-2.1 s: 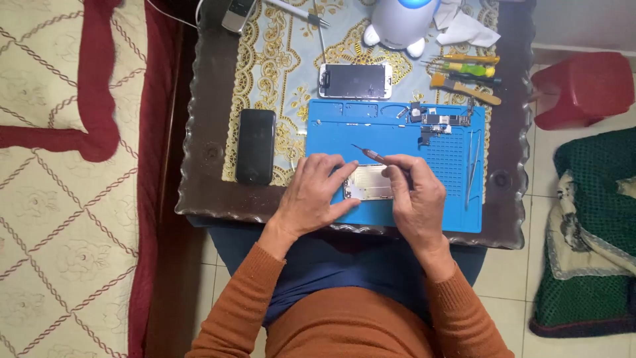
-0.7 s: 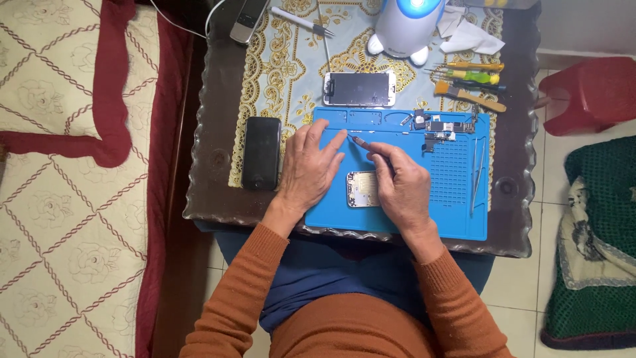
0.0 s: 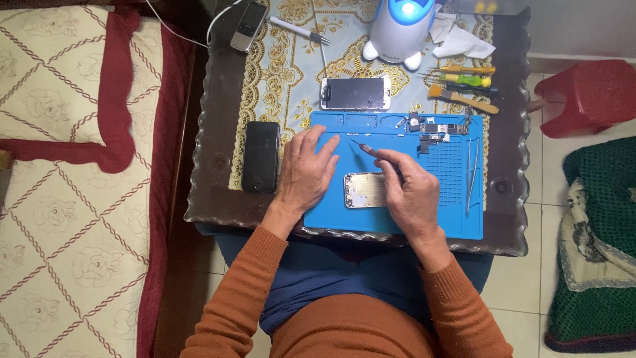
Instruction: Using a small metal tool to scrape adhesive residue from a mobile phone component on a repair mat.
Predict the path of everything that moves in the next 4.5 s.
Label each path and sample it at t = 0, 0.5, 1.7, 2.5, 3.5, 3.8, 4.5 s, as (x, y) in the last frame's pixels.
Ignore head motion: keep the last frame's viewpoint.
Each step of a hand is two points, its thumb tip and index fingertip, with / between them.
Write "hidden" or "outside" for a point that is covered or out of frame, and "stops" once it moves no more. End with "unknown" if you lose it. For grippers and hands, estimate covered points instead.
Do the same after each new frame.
copper-coloured precision screwdriver: (378, 156) (446, 173) (436, 178) stops
metal tweezers: (472, 176) (472, 176) (472, 176) (472, 176) (479, 170) (507, 195) (499, 206)
left hand: (336, 155)/(337, 138) (334, 155)/(333, 138) (329, 158)/(332, 153) (339, 172)/(339, 168) (336, 164)/(335, 157) (335, 160)/(332, 159) (352, 208)/(344, 173)
right hand: (382, 161)/(377, 151) (444, 191)/(444, 173) (471, 224)/(473, 203) (477, 209)/(480, 197) (489, 200)/(498, 185) (527, 197)/(539, 188) (483, 199)/(491, 194)

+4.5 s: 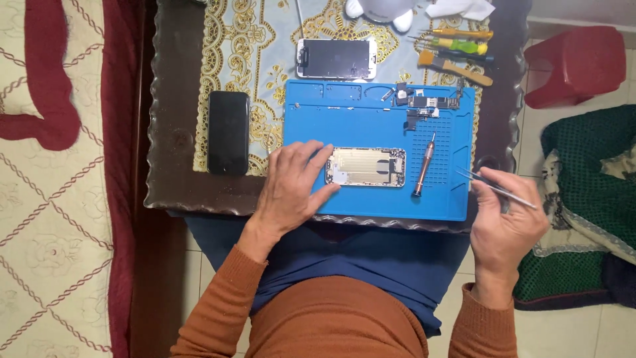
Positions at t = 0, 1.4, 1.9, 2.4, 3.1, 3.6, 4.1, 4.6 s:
metal tweezers: (497, 189) (396, 160) (396, 161) (396, 141) (368, 109) (366, 108) (406, 106) (492, 161)
right hand: (475, 176)/(484, 172) (385, 158)/(384, 153) (384, 157)/(383, 154) (387, 135)/(385, 135) (355, 107)/(351, 106) (352, 105)/(347, 106) (379, 98)/(380, 94) (481, 163)/(476, 150)

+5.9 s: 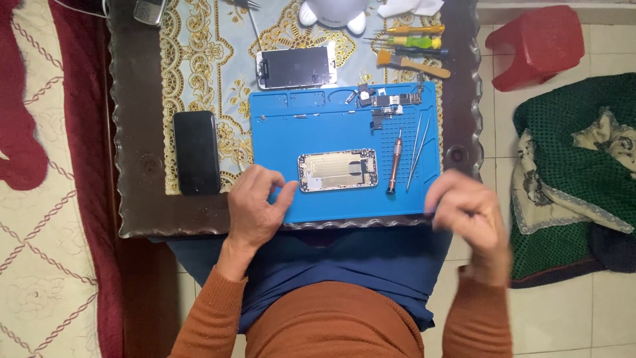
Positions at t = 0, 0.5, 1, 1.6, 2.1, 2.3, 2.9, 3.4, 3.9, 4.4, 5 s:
copper-coloured precision screwdriver: (396, 162) (396, 162) (396, 162) (396, 162) (396, 162) (396, 162) (385, 163) (385, 179) (392, 174) (393, 171) (366, 167)
left hand: (298, 181)/(282, 187) (300, 179)/(289, 186) (301, 182)/(290, 185) (299, 185)/(288, 194) (310, 190)/(296, 153) (314, 190)/(300, 149) (316, 193)/(303, 150) (313, 180)/(303, 151) stops
right hand: (433, 218)/(432, 233) (448, 146)/(439, 158) (430, 146)/(428, 157) (426, 177)/(413, 180) (396, 182)/(397, 168) (386, 185)/(388, 168) (382, 191)/(381, 179) (404, 193)/(392, 190) (421, 173)/(415, 166) (409, 169)/(412, 161) (397, 169)/(399, 161)

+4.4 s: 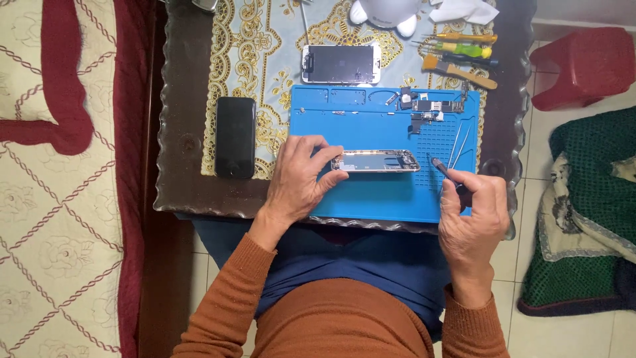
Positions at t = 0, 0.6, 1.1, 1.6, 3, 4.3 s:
copper-coloured precision screwdriver: (449, 176) (435, 169) (383, 173) (380, 171) (372, 167) (372, 165)
right hand: (449, 179)/(453, 171) (438, 177)/(441, 169) (383, 181)/(381, 171) (383, 180)/(380, 169) (370, 171)/(376, 174) (382, 166)/(378, 160)

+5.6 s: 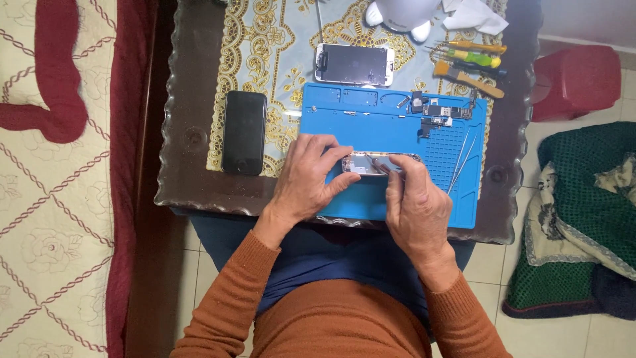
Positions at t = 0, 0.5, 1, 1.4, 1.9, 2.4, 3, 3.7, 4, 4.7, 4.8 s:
copper-coloured precision screwdriver: (384, 168) (384, 169) (384, 168) (390, 168) (373, 146) (363, 133) (366, 140) (452, 164) (446, 163) stops
left hand: (359, 177)/(350, 151) (358, 178)/(349, 151) (358, 178)/(349, 151) (359, 183)/(350, 152) (357, 192)/(349, 152) (331, 141)/(324, 121) (337, 139)/(333, 118) (332, 142)/(328, 132) (332, 143)/(330, 130) (338, 156)/(335, 142) (340, 164)/(339, 151)
right hand: (395, 174)/(392, 158) (390, 176)/(390, 157) (394, 175)/(391, 156) (402, 178)/(399, 160) (381, 152)/(375, 146) (368, 136)/(364, 129) (369, 143)/(365, 135) (450, 179)/(446, 168) (449, 183)/(445, 171) stops

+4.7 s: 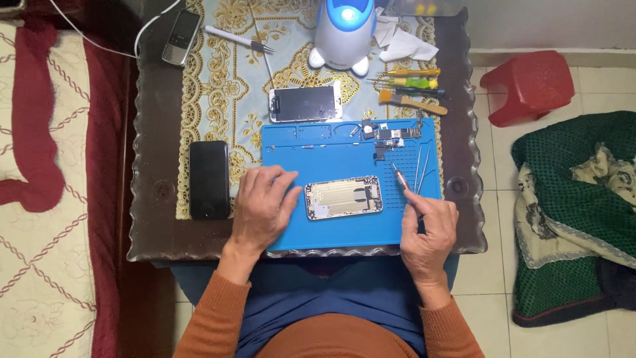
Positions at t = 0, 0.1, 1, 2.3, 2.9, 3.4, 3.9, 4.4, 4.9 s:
copper-coloured precision screwdriver: (403, 183) (403, 182) (404, 191) (401, 196) (403, 201) (400, 197) (402, 194) stops
left hand: (300, 188)/(296, 175) (303, 196)/(301, 183) (319, 217)/(310, 186) (321, 220)/(310, 181) (322, 218)/(308, 177) (321, 217)/(308, 177) (324, 214)/(309, 176) stops
right hand: (412, 203)/(406, 192) (410, 202)/(406, 191) (409, 208)/(408, 197) (404, 210)/(406, 199) (406, 215)/(407, 203) (407, 211)/(405, 197) stops

